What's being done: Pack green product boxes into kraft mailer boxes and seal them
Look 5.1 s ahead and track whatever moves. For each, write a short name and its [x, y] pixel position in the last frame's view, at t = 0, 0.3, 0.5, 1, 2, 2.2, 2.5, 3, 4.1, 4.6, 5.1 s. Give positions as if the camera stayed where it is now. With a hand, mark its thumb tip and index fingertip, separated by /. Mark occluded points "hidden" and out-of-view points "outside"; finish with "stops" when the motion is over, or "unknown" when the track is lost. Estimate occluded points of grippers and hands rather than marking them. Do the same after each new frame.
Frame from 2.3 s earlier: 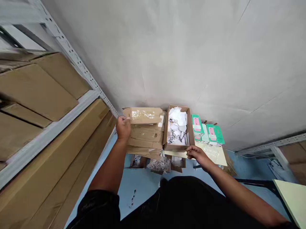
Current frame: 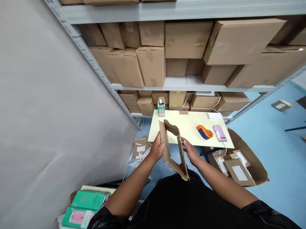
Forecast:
kraft mailer box: [173, 149] [183, 130] [188, 120] [190, 115] [187, 115] [186, 113] [187, 115] [187, 115] [186, 120] stops
left hand: [165, 143]/[165, 128] [177, 126]/[175, 114] [182, 118]/[181, 109] [185, 114]/[183, 109] [179, 109]/[179, 109] [177, 112]/[175, 112] [176, 116]/[176, 110] [177, 120]/[177, 116] [177, 120]/[176, 113] [177, 117]/[176, 110] [177, 118]/[176, 110]
right hand: [184, 140]/[180, 137] [191, 135]/[190, 127] [196, 127]/[193, 118] [197, 116]/[193, 111] [197, 116]/[196, 117] [197, 112]/[196, 112] [200, 115]/[200, 115] [198, 122]/[196, 118] [195, 121]/[196, 117] stops

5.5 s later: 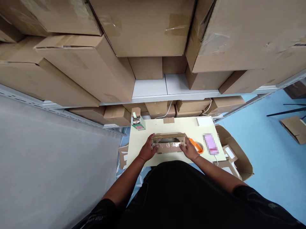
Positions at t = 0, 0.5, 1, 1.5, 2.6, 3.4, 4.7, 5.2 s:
kraft mailer box: [169, 142] [168, 143] [169, 142] [169, 141] [168, 143] [169, 143] [165, 151] [165, 151]
orange and blue tape dispenser: [197, 146] [197, 146] [197, 146] [197, 146] [197, 146] [192, 142] [155, 148] [154, 148]
left hand: [157, 146]/[154, 134] [156, 146]/[155, 135] [155, 144]/[155, 135] [156, 142]/[156, 134] [155, 142]/[155, 135] [155, 141]/[154, 135] [155, 137]/[159, 138] [157, 140]/[158, 143]
right hand: [180, 144]/[182, 135] [178, 145]/[181, 134] [180, 139]/[182, 133] [181, 137]/[181, 133] [179, 137]/[178, 135] [191, 149]/[193, 147] [174, 145]/[171, 139] [170, 144]/[168, 139]

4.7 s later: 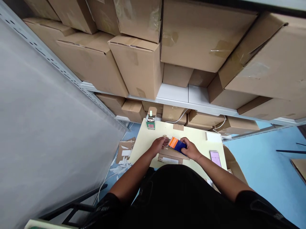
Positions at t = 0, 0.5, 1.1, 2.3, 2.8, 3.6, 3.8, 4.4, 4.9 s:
kraft mailer box: [171, 154] [171, 154] [171, 154] [175, 150] [176, 151] [176, 148] [176, 147] [179, 147] [179, 146]
orange and blue tape dispenser: [177, 144] [175, 144] [175, 146] [178, 150] [177, 149] [181, 144] [190, 145] [208, 151] [200, 150]
left hand: [165, 138]/[169, 140] [167, 141]/[167, 145] [160, 144]/[161, 147] [164, 150]/[163, 149] [169, 160]/[174, 142] [165, 154]/[171, 137] stops
right hand: [182, 150]/[180, 144] [178, 148]/[178, 143] [174, 151]/[178, 146] [178, 155]/[179, 147] [177, 154]/[179, 146] [181, 148]/[182, 142] [191, 149]/[193, 145] [209, 154]/[210, 151] [201, 153]/[204, 151]

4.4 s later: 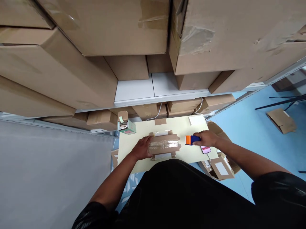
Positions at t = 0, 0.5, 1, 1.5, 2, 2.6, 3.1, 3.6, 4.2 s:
kraft mailer box: [164, 145] [164, 145] [164, 145] [163, 145] [164, 146] [163, 147] [160, 149] [161, 153] [163, 152]
orange and blue tape dispenser: [193, 140] [186, 140] [182, 140] [188, 133] [178, 131] [182, 133] stops
left hand: [151, 155]/[153, 137] [151, 155]/[154, 137] [151, 155]/[154, 137] [152, 156]/[154, 137] [153, 158]/[152, 136] [145, 142]/[150, 145] [140, 146]/[144, 146] [147, 153]/[148, 151] [145, 143]/[150, 147]
right hand: [193, 144]/[195, 139] [187, 144]/[189, 140] [175, 144]/[182, 139] [188, 131]/[189, 129] [180, 135]/[180, 132] [180, 138]/[175, 142] [180, 141]/[176, 144] [177, 145]/[176, 148] [179, 140]/[175, 144]

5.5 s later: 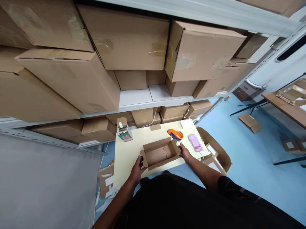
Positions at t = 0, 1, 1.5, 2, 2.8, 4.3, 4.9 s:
kraft mailer box: [160, 154] [142, 179] outside outside outside outside outside
left hand: [139, 155]/[144, 155] [125, 222]/[125, 205] unknown
right hand: [180, 143]/[175, 147] [157, 156]/[151, 156] outside outside outside outside outside

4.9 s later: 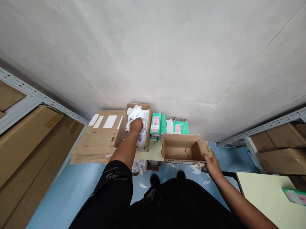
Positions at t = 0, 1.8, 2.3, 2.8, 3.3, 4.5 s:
kraft mailer box: [185, 149] [195, 147] [243, 180] outside outside outside
bunch of white packing paper: [137, 121] [189, 150] [232, 178] outside outside outside
green product box with open flap: [295, 197] [295, 197] [295, 197] [295, 197] [295, 197] [303, 186]
left hand: [141, 122]/[141, 122] [175, 145]/[174, 139] [219, 161]/[219, 157] [290, 211]/[285, 203] outside outside
right hand: [202, 153]/[199, 153] [214, 154]/[209, 151] [265, 212]/[255, 204] outside outside outside

